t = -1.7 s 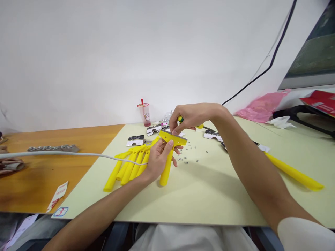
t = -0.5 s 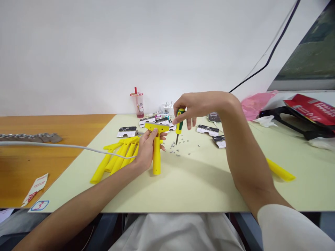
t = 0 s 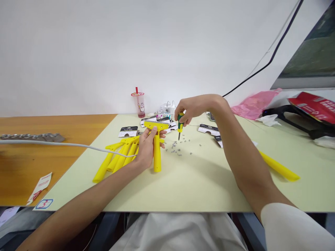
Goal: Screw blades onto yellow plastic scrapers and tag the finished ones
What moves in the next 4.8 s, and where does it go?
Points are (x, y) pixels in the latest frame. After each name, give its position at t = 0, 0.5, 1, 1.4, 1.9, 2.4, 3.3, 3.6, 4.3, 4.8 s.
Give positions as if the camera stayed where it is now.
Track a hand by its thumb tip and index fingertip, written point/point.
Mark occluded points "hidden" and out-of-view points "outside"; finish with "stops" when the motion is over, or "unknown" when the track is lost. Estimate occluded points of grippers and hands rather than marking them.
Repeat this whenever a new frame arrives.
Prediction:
yellow plastic scraper with metal blade: (157, 144) (157, 144) (158, 144) (158, 145) (159, 146) (161, 156) (165, 158) stops
green and yellow screwdriver: (181, 125) (178, 127) (179, 128) (177, 127) (179, 118) (176, 116) (174, 121) stops
left hand: (159, 125)/(159, 128) (160, 126)/(160, 129) (161, 126)/(161, 129) (161, 127)/(162, 130) (161, 129)/(163, 131) (169, 139)/(170, 142) (174, 141)/(174, 145) (176, 142)/(175, 145) stops
right hand: (179, 128)/(178, 124) (177, 131)/(177, 127) (177, 130)/(177, 127) (177, 129)/(175, 126) (181, 117)/(177, 114) (181, 113)/(176, 109) (175, 121)/(171, 118) (175, 117)/(173, 115) stops

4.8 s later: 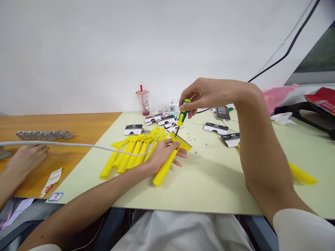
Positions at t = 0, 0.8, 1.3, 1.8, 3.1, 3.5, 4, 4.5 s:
green and yellow screwdriver: (182, 118) (181, 118) (184, 118) (183, 117) (185, 118) (185, 119) stops
left hand: (182, 141)/(180, 145) (180, 141)/(182, 145) (180, 141)/(183, 145) (176, 136)/(182, 139) (177, 138)/(179, 142) (180, 141)/(181, 146) (187, 145)/(183, 149) (187, 148)/(185, 153)
right hand: (180, 114)/(181, 113) (183, 114)/(182, 113) (193, 114)/(187, 112) (192, 115)/(186, 111) (196, 116)/(185, 111) (195, 116)/(186, 112) (187, 114)/(188, 112) (185, 116)/(187, 114)

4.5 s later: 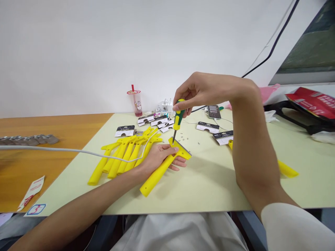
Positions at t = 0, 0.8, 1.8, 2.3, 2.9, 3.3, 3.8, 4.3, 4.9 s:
green and yellow screwdriver: (178, 121) (178, 121) (179, 121) (179, 120) (188, 98) (207, 150) (203, 159) stops
left hand: (180, 148)/(178, 153) (178, 148)/(177, 153) (175, 142)/(175, 147) (173, 141)/(176, 146) (173, 142)/(175, 148) (175, 145)/(178, 152) (176, 148)/(179, 154) stops
right hand: (176, 116)/(179, 114) (175, 114)/(177, 112) (178, 116)/(178, 114) (178, 114)/(179, 113) (179, 79)/(183, 88) (176, 144)/(185, 145) (175, 152)/(187, 154) stops

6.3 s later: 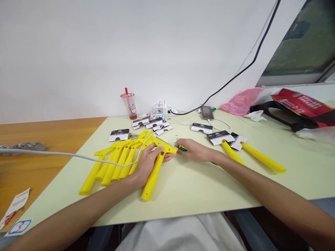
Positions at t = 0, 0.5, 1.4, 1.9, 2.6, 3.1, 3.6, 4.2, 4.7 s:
yellow plastic scraper with metal blade: (157, 166) (157, 169) (158, 168) (158, 169) (165, 157) (165, 151) (164, 160) (163, 161) (159, 157)
green and yellow screwdriver: (186, 151) (185, 153) (200, 159) (198, 162) (200, 156) (203, 156) (205, 148) (208, 150) (197, 131)
left hand: (166, 145)/(164, 146) (168, 148)/(164, 149) (170, 147)/(168, 147) (173, 149)/(170, 148) (173, 158)/(175, 136) (162, 155)/(180, 139) (173, 153)/(168, 140) (169, 158)/(167, 142) (167, 150)/(162, 137)
right hand: (176, 150)/(176, 151) (170, 152)/(172, 154) (172, 157)/(175, 155) (170, 156)/(175, 155) (174, 140)/(179, 145) (175, 137)/(182, 143) (179, 131)/(181, 134) (181, 133)/(185, 138) (197, 121)/(200, 119)

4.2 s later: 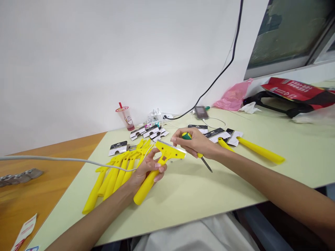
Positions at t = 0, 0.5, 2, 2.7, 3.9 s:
yellow plastic scraper with metal blade: (157, 169) (155, 165) (166, 179) stops
green and yellow screwdriver: (198, 152) (188, 135) (188, 135) (185, 139) (184, 142)
left hand: (161, 165)/(159, 150) (160, 157)/(156, 146) (172, 172)/(173, 163) (173, 172)/(173, 164) (175, 173)/(173, 165)
right hand: (170, 140)/(176, 143) (185, 125)/(190, 122) (189, 124)/(193, 121) (184, 129)/(189, 124) (183, 134)/(188, 126)

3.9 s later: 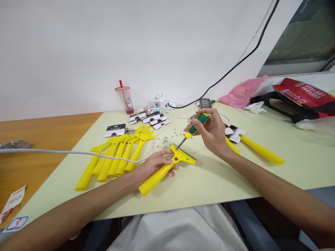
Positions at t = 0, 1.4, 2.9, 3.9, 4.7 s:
green and yellow screwdriver: (191, 131) (180, 129) stops
left hand: (176, 162)/(174, 153) (175, 159)/(170, 148) stops
right hand: (192, 122)/(197, 114) (181, 137)/(185, 111) (178, 138)/(189, 111) (177, 138)/(187, 110) (176, 140)/(184, 110)

